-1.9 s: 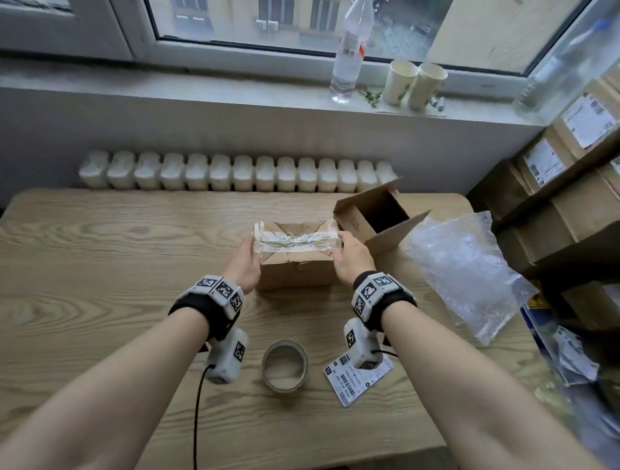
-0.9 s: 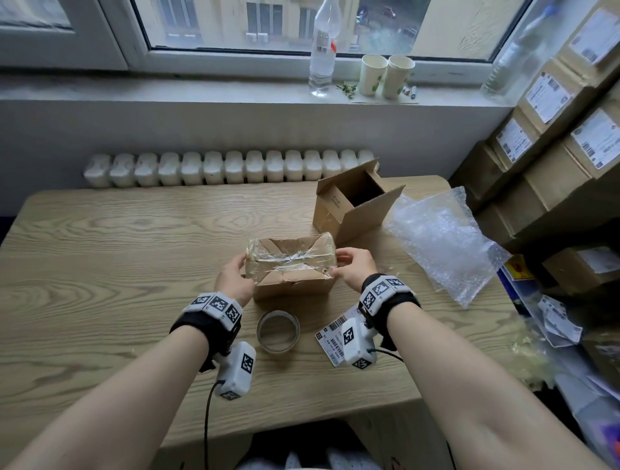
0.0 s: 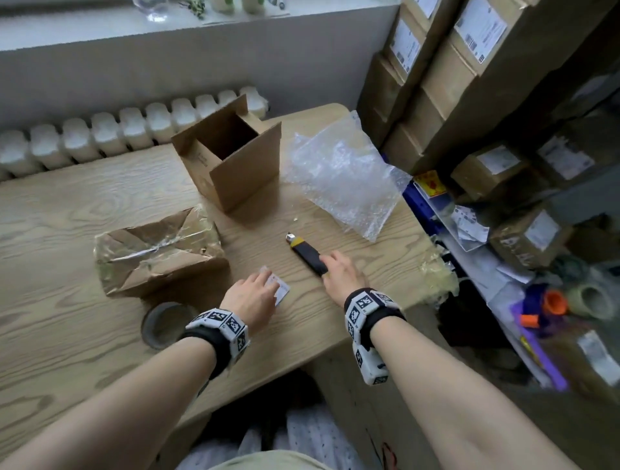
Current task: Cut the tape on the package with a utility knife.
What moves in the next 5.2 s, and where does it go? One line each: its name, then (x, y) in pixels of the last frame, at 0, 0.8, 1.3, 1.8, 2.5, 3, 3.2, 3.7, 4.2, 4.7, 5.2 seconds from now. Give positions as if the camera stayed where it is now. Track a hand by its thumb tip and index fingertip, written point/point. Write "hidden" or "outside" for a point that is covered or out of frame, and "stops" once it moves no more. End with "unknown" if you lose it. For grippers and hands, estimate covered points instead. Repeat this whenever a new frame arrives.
taped cardboard package: (161, 253) (161, 253) (165, 249) (172, 246) (173, 248) (172, 248) (175, 248) (170, 248) (176, 246) stops
black and yellow utility knife: (309, 255) (315, 236) (246, 221) (176, 249) (139, 244) (128, 244) (129, 242) (131, 241) (173, 229) (197, 223) (232, 214)
left hand: (275, 295)/(277, 280) (248, 315)/(259, 293) (186, 285)/(196, 268) (132, 335)/(139, 294) (124, 316)/(138, 288) (124, 310)/(133, 292) (127, 311)/(135, 296) (126, 298)/(137, 287) (131, 298)/(139, 291) (149, 282)/(161, 267) (151, 268)/(162, 263)
right hand: (327, 272)/(320, 257) (323, 260)/(322, 237) (253, 225)/(247, 213) (197, 262)/(177, 244) (160, 244)/(149, 235) (148, 236)/(123, 229) (156, 226)/(121, 223) (158, 228)/(128, 221) (195, 213)/(176, 212) (214, 206)/(197, 201) (258, 201)/(235, 198)

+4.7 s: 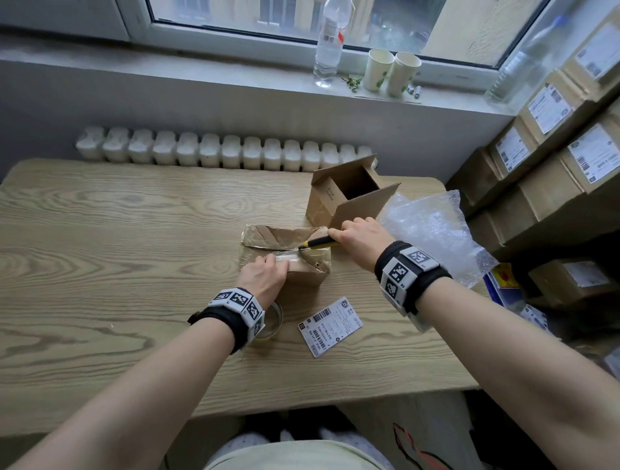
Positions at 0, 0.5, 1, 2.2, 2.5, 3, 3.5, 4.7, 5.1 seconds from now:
black and yellow utility knife: (325, 241) (353, 243) (369, 252) (367, 276) (362, 277) (363, 277) (366, 274) (370, 283) (380, 288)
left hand: (268, 275)/(278, 266) (276, 264)/(280, 264) (283, 264)/(287, 263) (310, 256)/(313, 228) (310, 265)/(313, 240) (310, 270)/(308, 225) (304, 272)/(317, 236) stops
right hand: (345, 233)/(329, 224) (380, 239)/(358, 232) (405, 251)/(378, 243) (369, 286)/(364, 259) (365, 286)/(360, 263) (367, 285)/(362, 258) (371, 279)/(361, 251) (376, 284)/(356, 263) (387, 290)/(364, 266)

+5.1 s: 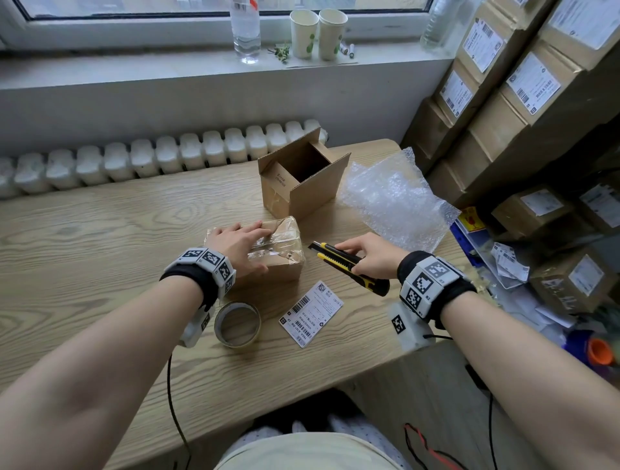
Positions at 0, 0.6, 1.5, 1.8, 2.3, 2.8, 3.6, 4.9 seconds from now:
taped cardboard package: (256, 249) (249, 252) (210, 256) (216, 255) (208, 259) (208, 260) (208, 263) (239, 253)
black and yellow utility knife: (349, 267) (322, 271) (281, 261) (289, 261) (297, 250) (285, 249) (285, 253) (327, 276)
left hand: (270, 267)/(273, 226) (253, 270)/(255, 225) (187, 258)/(234, 234) (197, 264)/(246, 242) (238, 274)/(228, 223) (224, 274)/(214, 220) (224, 276)/(212, 223) (256, 266)/(249, 224)
right hand: (355, 268)/(329, 249) (325, 280)/(320, 261) (289, 271)/(283, 252) (297, 272)/(291, 254) (302, 262)/(297, 244) (293, 256)/(280, 234) (296, 255)/(277, 238) (338, 283)/(323, 274)

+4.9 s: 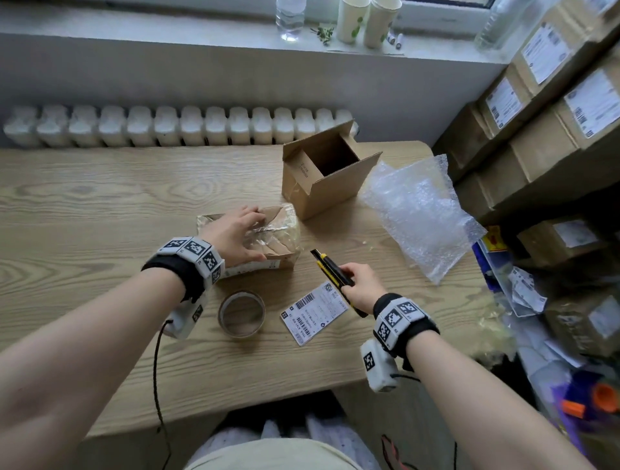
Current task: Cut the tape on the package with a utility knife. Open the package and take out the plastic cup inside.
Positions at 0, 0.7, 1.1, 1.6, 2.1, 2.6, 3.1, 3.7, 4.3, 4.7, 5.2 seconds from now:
taped cardboard package: (250, 240) (251, 239) (253, 241) (251, 238) (251, 238) (249, 242) (250, 246) (238, 239) (230, 238) (230, 237) (240, 240)
black and yellow utility knife: (338, 281) (327, 291) (328, 292) (327, 293) stops
left hand: (266, 257)/(265, 212) (251, 274)/(257, 251) (235, 277)/(246, 258) (222, 283)/(238, 264) (227, 279)/(241, 261) (221, 285)/(240, 262) (210, 288)/(233, 263) (198, 284)/(215, 263) (196, 284)/(218, 265) (217, 261)/(216, 256) (214, 261)/(210, 231)
right hand: (347, 287)/(333, 275) (328, 299)/(322, 282) (325, 274)/(324, 260) (278, 268)/(266, 251) (277, 260)/(260, 241) (278, 235)/(281, 215) (288, 215)/(281, 214) (234, 230)/(233, 218) (219, 204)/(216, 203) (218, 206)/(222, 181) (274, 243)/(273, 220)

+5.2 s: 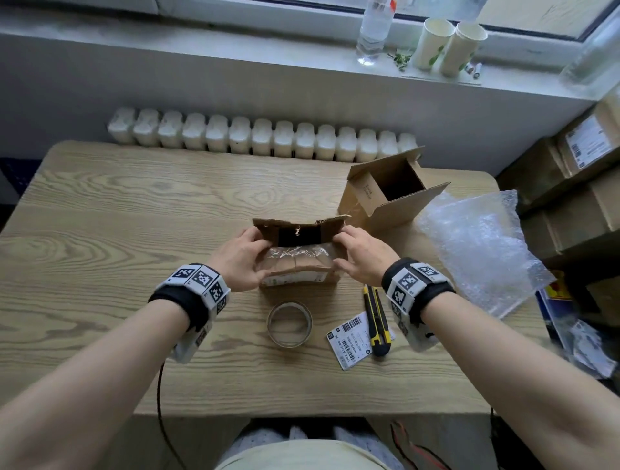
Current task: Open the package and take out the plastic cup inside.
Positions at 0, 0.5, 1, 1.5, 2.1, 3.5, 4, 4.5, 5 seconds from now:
taped cardboard package: (299, 252) (300, 255) (300, 254) (304, 259) (301, 250) (299, 248) (305, 252) (308, 249) (261, 209)
clear plastic cup with handle: hidden hidden hidden hidden (301, 258) (295, 247) (308, 241) (319, 232) (311, 214)
left hand: (273, 269)/(272, 240) (273, 275)/(268, 247) (267, 274)/(283, 264) (277, 284)/(286, 260) (276, 291)/(278, 214) (278, 289)/(262, 208) (281, 288)/(270, 209) (289, 295)/(294, 257) (264, 257)/(256, 227)
right hand: (332, 260)/(332, 237) (337, 269)/(339, 242) (338, 270)/(329, 259) (326, 282)/(328, 247) (327, 286)/(320, 218) (289, 242)/(294, 247) (323, 221)/(326, 231) (341, 226)/(341, 225) (340, 215)/(337, 213)

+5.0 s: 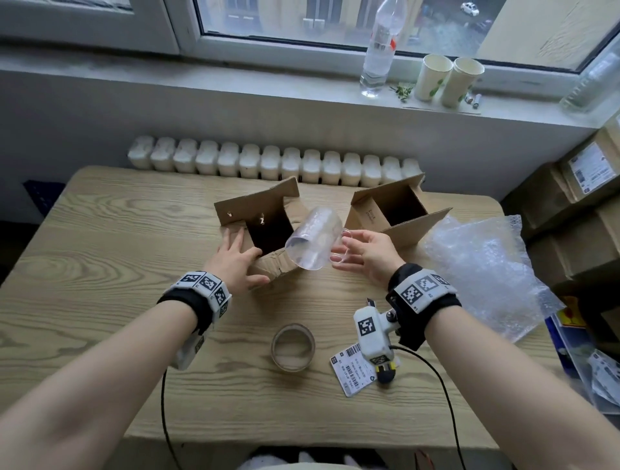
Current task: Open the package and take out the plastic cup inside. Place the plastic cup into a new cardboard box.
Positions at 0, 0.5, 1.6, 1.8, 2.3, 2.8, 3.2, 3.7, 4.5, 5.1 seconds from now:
taped cardboard package: (267, 232) (240, 200) stops
clear plastic cup with handle: (314, 238) (295, 247) (307, 295) (309, 296) (311, 297) stops
plain open cardboard box: (394, 213) (394, 213) (394, 213) (394, 213) (394, 213) (394, 213) (396, 215) (389, 216) (335, 238) (335, 243)
left hand: (269, 279)/(261, 249) (243, 240)/(237, 210) (309, 313)/(306, 268) (312, 316)/(305, 271) (319, 320)/(308, 270) (349, 234)/(341, 221) (372, 213)/(351, 217) (390, 221)/(370, 229) (294, 236)/(301, 240) (298, 246)/(291, 223)
right hand: (343, 239)/(340, 237) (322, 248)/(323, 247) (330, 294)/(332, 297) (331, 295)/(335, 300) (331, 297)/(336, 300) (392, 235)/(390, 233) (438, 195)/(430, 196) (410, 207)/(422, 206) (366, 242)/(375, 242) (395, 248)/(396, 232)

